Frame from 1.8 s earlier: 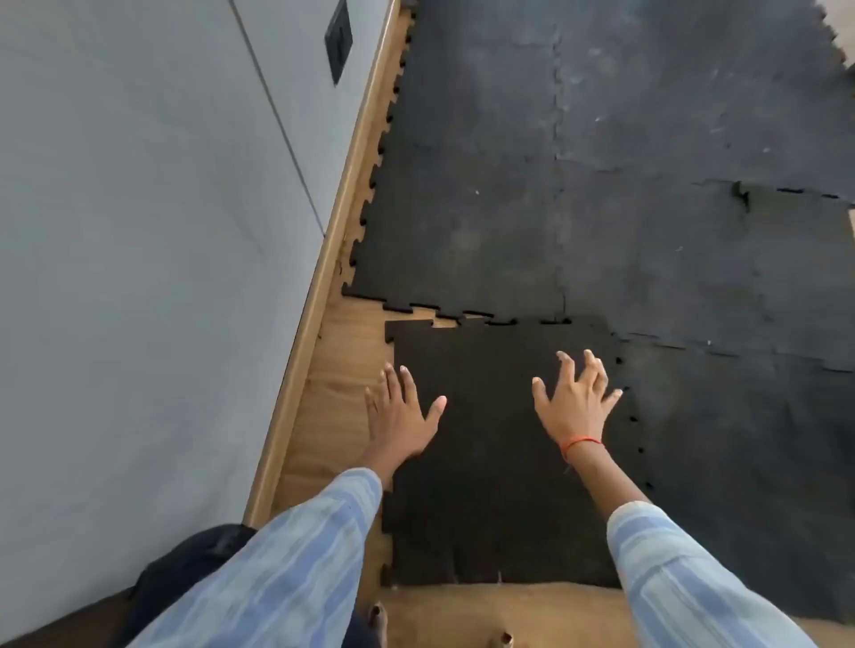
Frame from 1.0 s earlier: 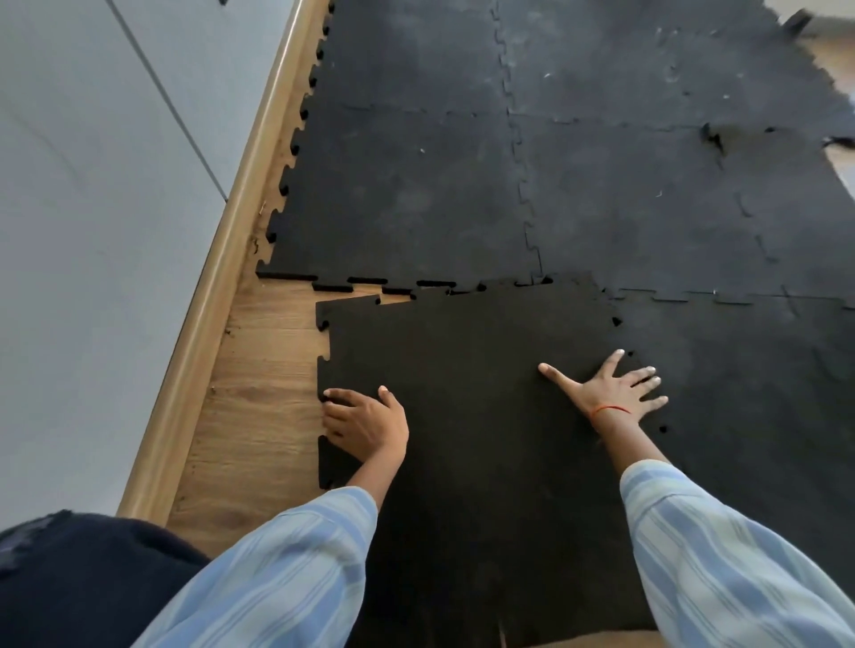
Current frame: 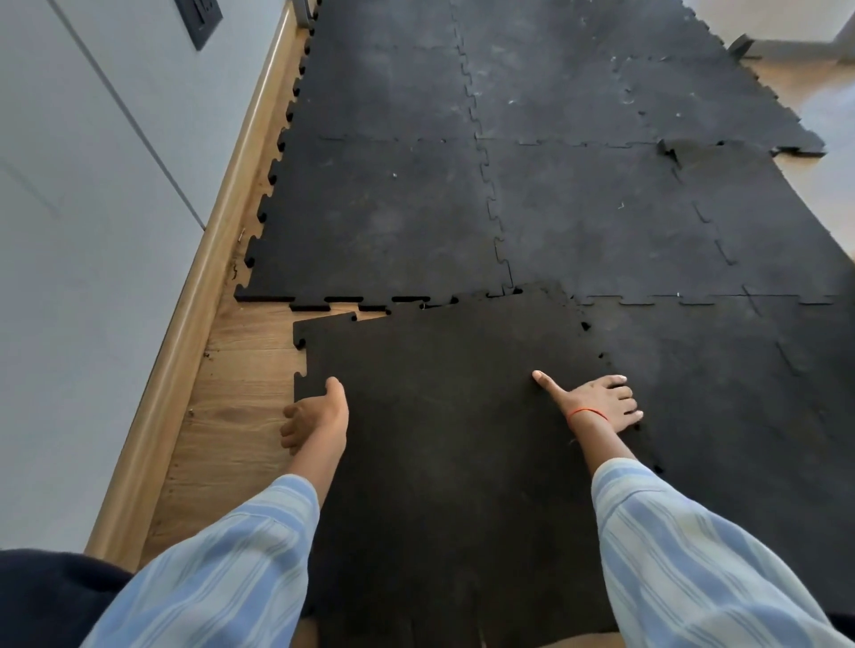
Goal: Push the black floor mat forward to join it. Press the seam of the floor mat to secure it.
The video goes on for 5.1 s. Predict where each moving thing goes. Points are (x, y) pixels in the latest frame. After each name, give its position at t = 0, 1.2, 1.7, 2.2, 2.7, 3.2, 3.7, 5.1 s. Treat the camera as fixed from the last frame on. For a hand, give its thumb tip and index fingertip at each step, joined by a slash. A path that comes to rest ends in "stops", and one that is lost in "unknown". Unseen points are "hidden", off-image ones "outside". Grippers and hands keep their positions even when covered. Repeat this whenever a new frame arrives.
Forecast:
black interlocking floor mat tile: (457, 454) (381, 446) (374, 435) (380, 428) (374, 431) stops
left hand: (329, 382)/(301, 415) (277, 341)/(229, 355) (335, 350)/(294, 287) (325, 355)/(297, 294) (324, 357)/(278, 292) (321, 360)/(278, 303) (322, 358)/(284, 298) (427, 340)/(429, 309)
right hand: (534, 370)/(626, 381) (485, 411)/(547, 401) (420, 377)/(468, 323) (448, 330)/(517, 304) (391, 345)/(421, 282) (382, 355)/(420, 290) (381, 354)/(409, 302) (446, 351)/(479, 303)

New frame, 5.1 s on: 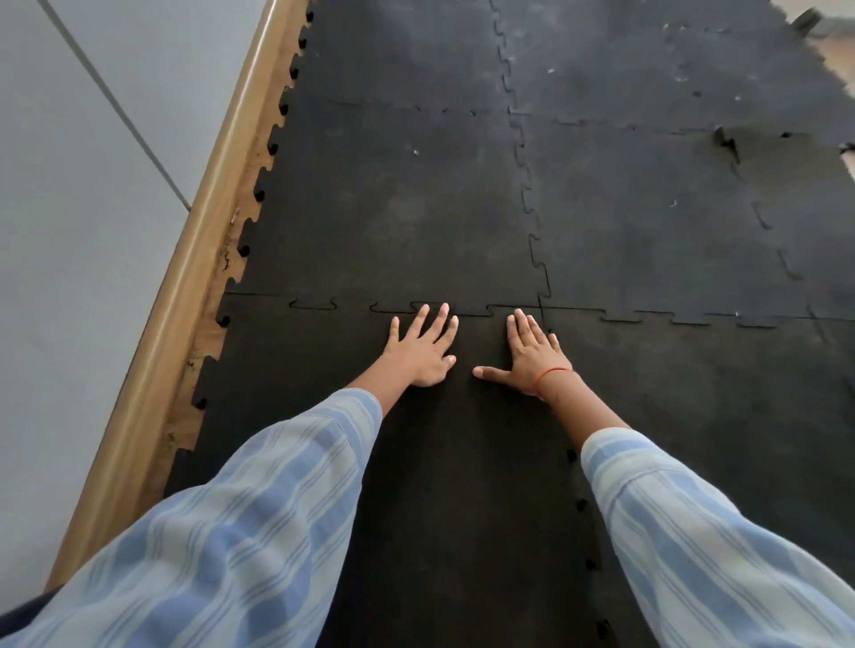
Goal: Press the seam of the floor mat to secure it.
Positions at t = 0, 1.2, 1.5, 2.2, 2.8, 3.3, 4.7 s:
left hand: (452, 356)/(454, 317) (465, 379)/(463, 337) (467, 375)/(468, 336) (506, 359)/(505, 320) (524, 450)/(527, 404) (537, 466)/(534, 412) (546, 467)/(566, 432)
right hand: (474, 371)/(512, 314) (518, 388)/(556, 357) (519, 370)/(551, 340) (526, 415)/(562, 385) (583, 483)/(622, 460) (640, 520)/(643, 498) (543, 541)/(575, 501)

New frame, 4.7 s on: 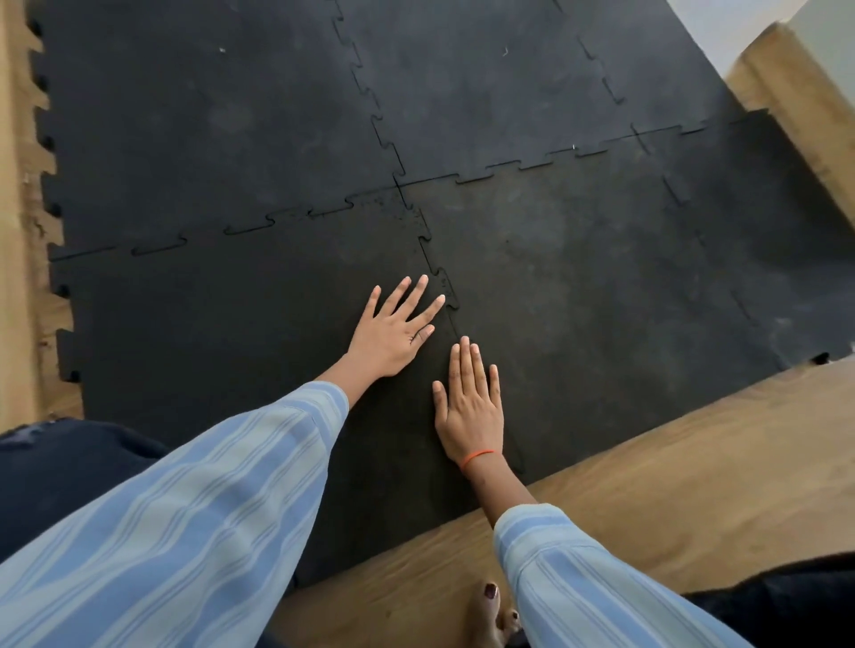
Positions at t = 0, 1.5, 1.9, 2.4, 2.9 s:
left hand: (430, 324)/(441, 290) (405, 260)/(403, 225) (374, 244)/(363, 205) (338, 264)/(284, 217) (228, 274)/(136, 250)
right hand: (439, 381)/(459, 343) (419, 304)/(432, 271) (403, 250)/(410, 218) (352, 242)/(351, 209) (282, 263)/(274, 229)

